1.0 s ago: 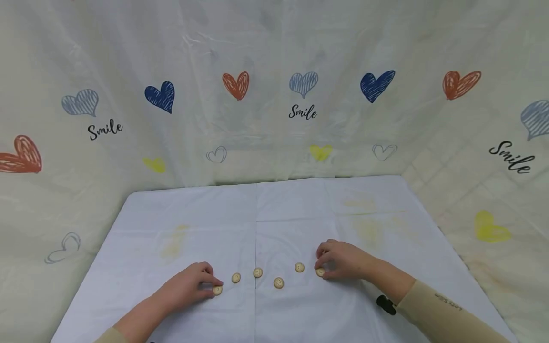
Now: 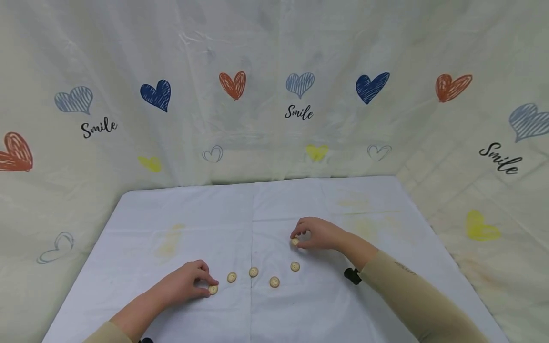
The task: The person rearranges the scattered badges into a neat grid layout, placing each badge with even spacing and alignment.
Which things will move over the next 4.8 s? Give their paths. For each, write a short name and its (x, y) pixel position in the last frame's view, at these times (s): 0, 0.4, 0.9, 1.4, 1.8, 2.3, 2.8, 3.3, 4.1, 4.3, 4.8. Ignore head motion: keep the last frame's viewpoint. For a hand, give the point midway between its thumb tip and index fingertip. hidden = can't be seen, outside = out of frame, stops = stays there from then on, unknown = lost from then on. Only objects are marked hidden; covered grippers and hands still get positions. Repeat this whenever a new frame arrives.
round gold badge: (295, 242) (273, 230) (264, 226) stops
round gold badge: (295, 267) (295, 267) (295, 267) (295, 267) (295, 267) (295, 267) (295, 267) (294, 267) (294, 262) (293, 256) (285, 235)
right hand: (301, 245) (279, 232) (271, 228) (266, 226) (272, 228) (290, 245) (302, 264) (302, 270) (302, 265) (301, 259) (293, 237)

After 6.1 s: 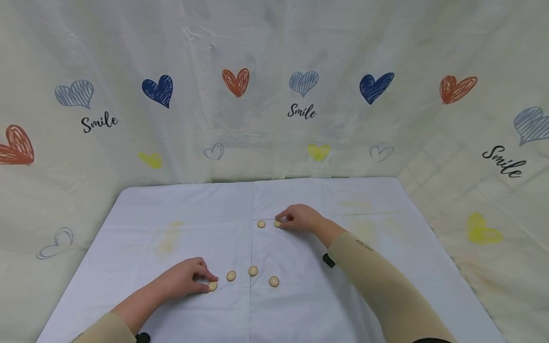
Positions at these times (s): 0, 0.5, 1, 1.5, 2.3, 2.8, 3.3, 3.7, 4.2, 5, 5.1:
round gold badge: (274, 281) (274, 281) (274, 281) (274, 281) (274, 281) (279, 266) (292, 237) (298, 224) stops
right hand: (286, 225) (285, 233) (280, 267) (281, 282) (282, 284) (286, 270) (299, 239) (305, 226) (303, 224) (298, 226) (296, 228)

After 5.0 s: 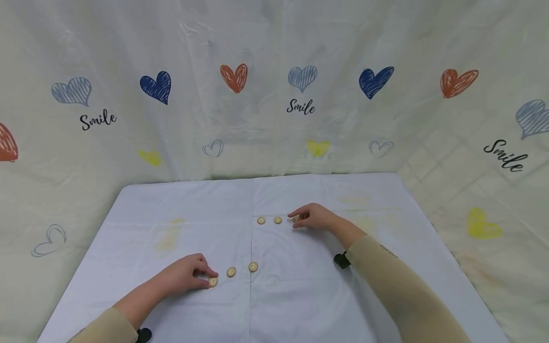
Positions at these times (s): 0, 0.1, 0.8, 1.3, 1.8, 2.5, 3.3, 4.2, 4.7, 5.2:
round gold badge: (253, 267) (253, 267) (253, 267) (253, 267) (253, 268) (258, 261) (292, 234) (299, 230) stops
right hand: (298, 223) (295, 225) (267, 256) (260, 268) (260, 270) (265, 264) (300, 237) (307, 233) (304, 231) (284, 239)

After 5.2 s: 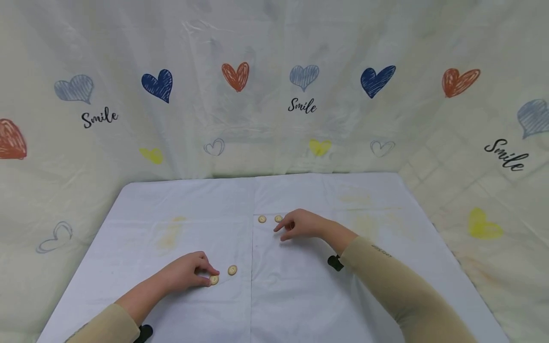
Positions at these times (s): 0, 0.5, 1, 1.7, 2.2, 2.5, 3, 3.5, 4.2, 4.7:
round gold badge: (232, 270) (232, 270) (232, 270) (233, 271) (237, 262) (250, 250) (283, 229) (285, 228) (280, 229) (280, 229)
right hand: (285, 238) (249, 261) (239, 270) (239, 273) (244, 265) (257, 253) (289, 231) (292, 230) (287, 230) (303, 228)

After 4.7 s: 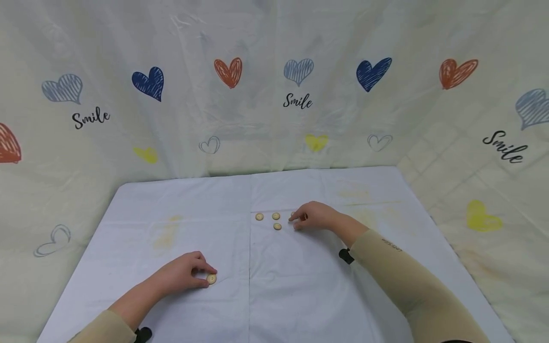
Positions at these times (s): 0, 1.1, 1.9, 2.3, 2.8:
round gold badge: (211, 279) (212, 279) (231, 254) (249, 234) (260, 230)
left hand: (220, 281) (220, 283) (239, 258) (258, 237) (267, 233)

